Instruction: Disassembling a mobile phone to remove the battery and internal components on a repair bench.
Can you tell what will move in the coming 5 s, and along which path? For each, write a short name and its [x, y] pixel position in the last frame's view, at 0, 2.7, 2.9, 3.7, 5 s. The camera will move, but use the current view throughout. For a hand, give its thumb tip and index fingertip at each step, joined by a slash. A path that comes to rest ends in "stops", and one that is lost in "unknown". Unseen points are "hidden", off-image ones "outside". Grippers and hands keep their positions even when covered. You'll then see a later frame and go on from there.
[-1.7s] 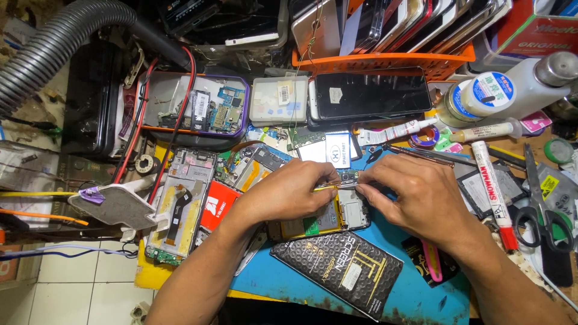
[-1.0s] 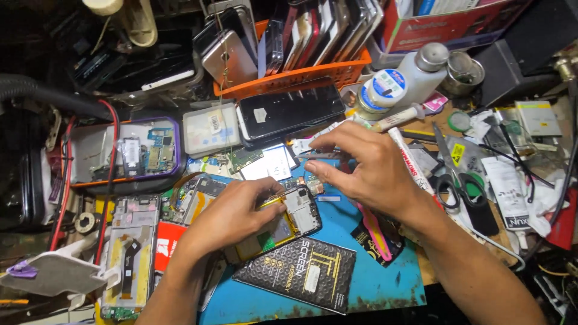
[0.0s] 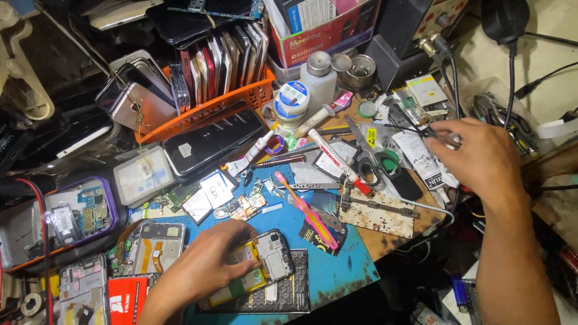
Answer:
opened phone with yellow-edged battery: [246, 272] [181, 307] [181, 307] [179, 293] [115, 231]
metal tweezers: [440, 137] hidden hidden hidden [267, 189]
left hand: [256, 263]/[254, 241] outside outside [133, 213]/[143, 194] [202, 228]/[208, 220]

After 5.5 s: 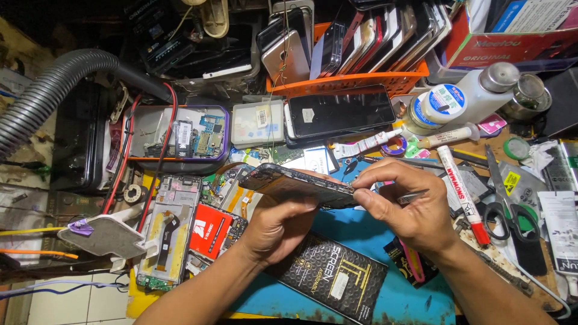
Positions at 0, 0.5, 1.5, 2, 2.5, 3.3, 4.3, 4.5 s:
opened phone with yellow-edged battery: [301, 187] [320, 178] [320, 202] [302, 194] [315, 194] [316, 191] [320, 194] [320, 194]
metal tweezers: [409, 197] [412, 196] [419, 194] [359, 185] [348, 190] [349, 192] [348, 196] [348, 196]
left hand: [315, 206]/[324, 186] [319, 201]/[311, 217] [348, 228]/[335, 170] [341, 214]/[316, 155] [339, 216]/[326, 163] [339, 218]/[325, 161] [341, 222]/[334, 169] [341, 223]/[334, 169]
right hand: [359, 196]/[356, 189] [374, 175]/[369, 168] [369, 188]/[371, 168] [366, 183]/[354, 181] [357, 194]/[345, 189] [358, 196]/[347, 190] [357, 200]/[346, 195] [357, 200]/[347, 196]

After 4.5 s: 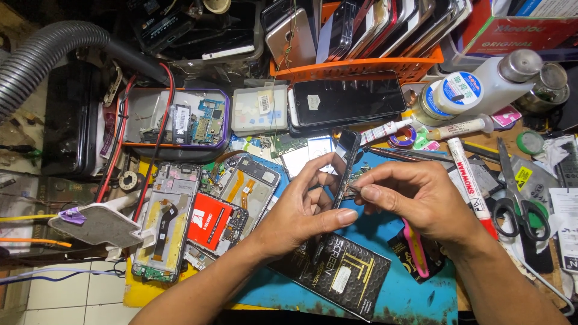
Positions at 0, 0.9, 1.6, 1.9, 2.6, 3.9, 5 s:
opened phone with yellow-edged battery: [334, 188] [325, 181] [324, 183] [322, 183] [327, 185] [341, 194] [343, 195]
metal tweezers: [356, 189] [356, 183] [353, 184] [351, 188] [389, 192] [391, 194] [382, 196]
left hand: [349, 216]/[341, 159] [351, 209]/[317, 141] [346, 200]/[322, 146] [341, 197]/[321, 150] [341, 204]/[331, 156] [353, 225]/[348, 166] [350, 219]/[348, 175]
right hand: [365, 193]/[354, 188] [364, 189]/[361, 186] [361, 189]/[359, 185] [357, 194]/[354, 190] [356, 199]/[356, 189] [353, 202]/[361, 201] [346, 199]/[353, 205]

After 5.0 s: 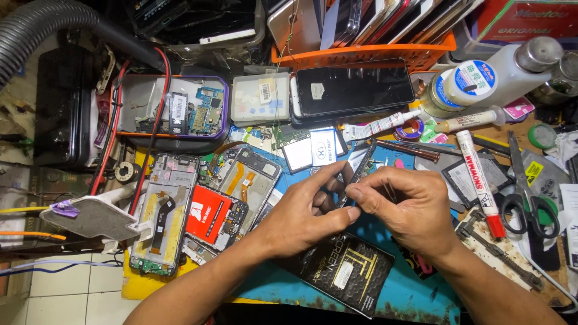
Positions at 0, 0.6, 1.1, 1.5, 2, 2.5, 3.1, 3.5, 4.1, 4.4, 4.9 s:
opened phone with yellow-edged battery: [348, 190] [340, 199] [344, 206] [343, 197] [349, 192] [349, 193] [341, 211] [343, 224] [347, 209] [350, 189] [343, 185]
metal tweezers: [388, 190] [416, 169] [420, 175] [410, 177] [403, 173] [401, 174] [428, 169] [428, 169] [430, 168] [437, 167] [400, 178]
left hand: [354, 214]/[353, 168] [343, 210]/[375, 207] [328, 176]/[373, 204] [331, 183]/[361, 214] [335, 197]/[363, 168] [335, 196]/[364, 170] [328, 175]/[373, 198] [339, 192]/[375, 206] [337, 210]/[371, 195] [350, 218]/[364, 157] [352, 211]/[350, 143]
right hand: [351, 194]/[358, 200] [372, 168]/[380, 140] [371, 173]/[380, 151] [361, 190]/[376, 149] [356, 197]/[372, 151] [353, 192]/[369, 154] [381, 173]/[392, 127] [397, 165]/[373, 139] [391, 172]/[382, 157] [387, 163]/[395, 136] [366, 184]/[369, 170]

